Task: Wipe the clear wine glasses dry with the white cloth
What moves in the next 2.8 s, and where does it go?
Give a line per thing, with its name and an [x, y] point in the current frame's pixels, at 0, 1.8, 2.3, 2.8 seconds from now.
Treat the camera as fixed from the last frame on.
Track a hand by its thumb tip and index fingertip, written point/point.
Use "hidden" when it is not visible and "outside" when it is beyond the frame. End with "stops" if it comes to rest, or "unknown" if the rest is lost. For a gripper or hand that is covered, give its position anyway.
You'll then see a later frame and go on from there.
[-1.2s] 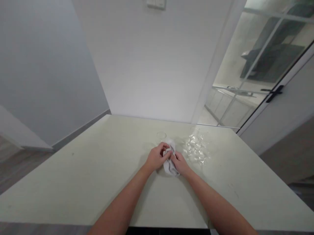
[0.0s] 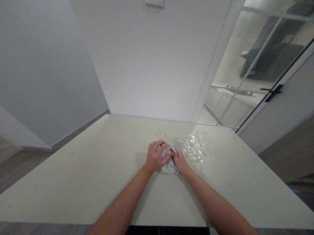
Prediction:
clear wine glass: [161, 142] [140, 136] stops
clear wine glass: hidden [197, 145] [199, 146] [185, 147]
left hand: [169, 153]/[166, 147] [208, 144]/[203, 137] [204, 144]/[203, 140] [187, 145]/[188, 144]

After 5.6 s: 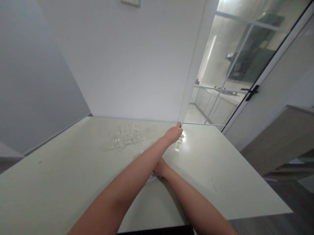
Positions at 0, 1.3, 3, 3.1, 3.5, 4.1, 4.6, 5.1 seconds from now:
white cloth: [151, 176] [144, 183] [154, 150] [155, 150] [159, 155] [160, 155] [159, 156] [160, 160]
clear wine glass: [179, 138] [116, 153] [113, 155] stops
clear wine glass: hidden hidden hidden hidden hidden [134, 143] [136, 145] [153, 157]
left hand: [180, 135]/[180, 136] [125, 148]/[126, 144] [158, 166]/[162, 160] [156, 166]/[161, 158] [144, 150]/[134, 139] [143, 148]/[127, 138] [143, 147]/[134, 140] [155, 161]/[152, 145]
right hand: [147, 161]/[143, 160] [143, 174]/[143, 176] [154, 152]/[150, 152] [158, 149]/[150, 151] [168, 147]/[156, 146] [167, 147]/[157, 147] [167, 148]/[159, 147] [157, 158]/[157, 145]

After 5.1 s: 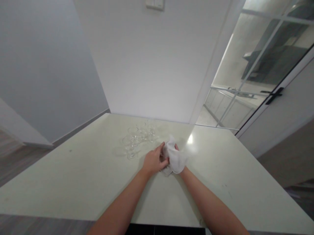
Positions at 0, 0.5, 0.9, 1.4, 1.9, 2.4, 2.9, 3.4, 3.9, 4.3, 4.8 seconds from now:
white cloth: [173, 159] [169, 157] [169, 158] [169, 159] [165, 159] [167, 159] [169, 160] [168, 166] [169, 168] stops
left hand: [167, 159]/[164, 143] [160, 147]/[161, 155] [160, 148]/[160, 151] [163, 152]/[161, 154] [157, 144]/[157, 151] [157, 145]/[158, 151] [157, 146]/[158, 151] [152, 143]/[156, 148] [154, 147]/[158, 150] [153, 144]/[157, 149] [154, 143]/[157, 149]
right hand: [170, 157]/[170, 144] [172, 148]/[173, 144] [171, 147]/[173, 144] [173, 146]/[170, 148] [168, 150]/[169, 145] [166, 153]/[169, 146] [174, 145]/[169, 147] [169, 153]/[166, 153] [167, 156]/[167, 153] stops

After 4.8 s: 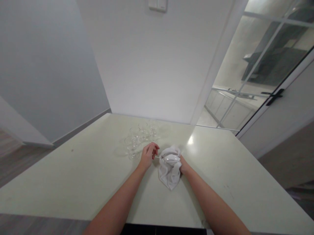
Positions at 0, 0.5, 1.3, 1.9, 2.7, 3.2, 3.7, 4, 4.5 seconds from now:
white cloth: [170, 170] [168, 167] [172, 158] [167, 162] [167, 163] [167, 161] stops
clear wine glass: [168, 159] [168, 155] [169, 149] [164, 152] [164, 151] [161, 150] [152, 146] [159, 147] [163, 149]
left hand: [155, 144]/[158, 150] [152, 142]/[156, 147] [164, 148]/[163, 150] [167, 151]/[164, 143] [167, 151]/[165, 144] [164, 148]/[160, 142] [154, 144]/[149, 138] [164, 150]/[158, 138] [166, 153]/[160, 139]
right hand: [169, 158]/[168, 155] [172, 152]/[169, 152] [165, 154]/[165, 153] [162, 160]/[159, 155] [162, 160]/[158, 153] [161, 160]/[157, 157] [164, 155]/[160, 153] stops

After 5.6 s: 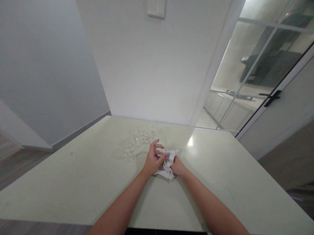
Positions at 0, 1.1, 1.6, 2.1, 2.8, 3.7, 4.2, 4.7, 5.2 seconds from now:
clear wine glass: [130, 152] [130, 152] [130, 152] [130, 152] [130, 152] [155, 157] [168, 160] stops
clear wine glass: [160, 149] [178, 152] [192, 145] [192, 148] stops
left hand: [167, 154]/[159, 141] [184, 159]/[174, 141] [196, 150]/[190, 139] [200, 150]/[194, 133] [138, 140]/[118, 132] [158, 159]/[150, 148] [164, 157]/[168, 147] [163, 158]/[164, 154] [163, 158]/[162, 158]

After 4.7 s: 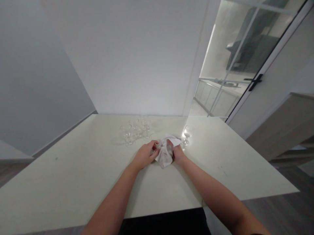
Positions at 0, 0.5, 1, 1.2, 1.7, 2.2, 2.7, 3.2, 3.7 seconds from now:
left hand: [159, 150]/[159, 146] [158, 150]/[158, 150] [160, 154]/[159, 148] [157, 149]/[156, 150] [157, 150]/[156, 151] stops

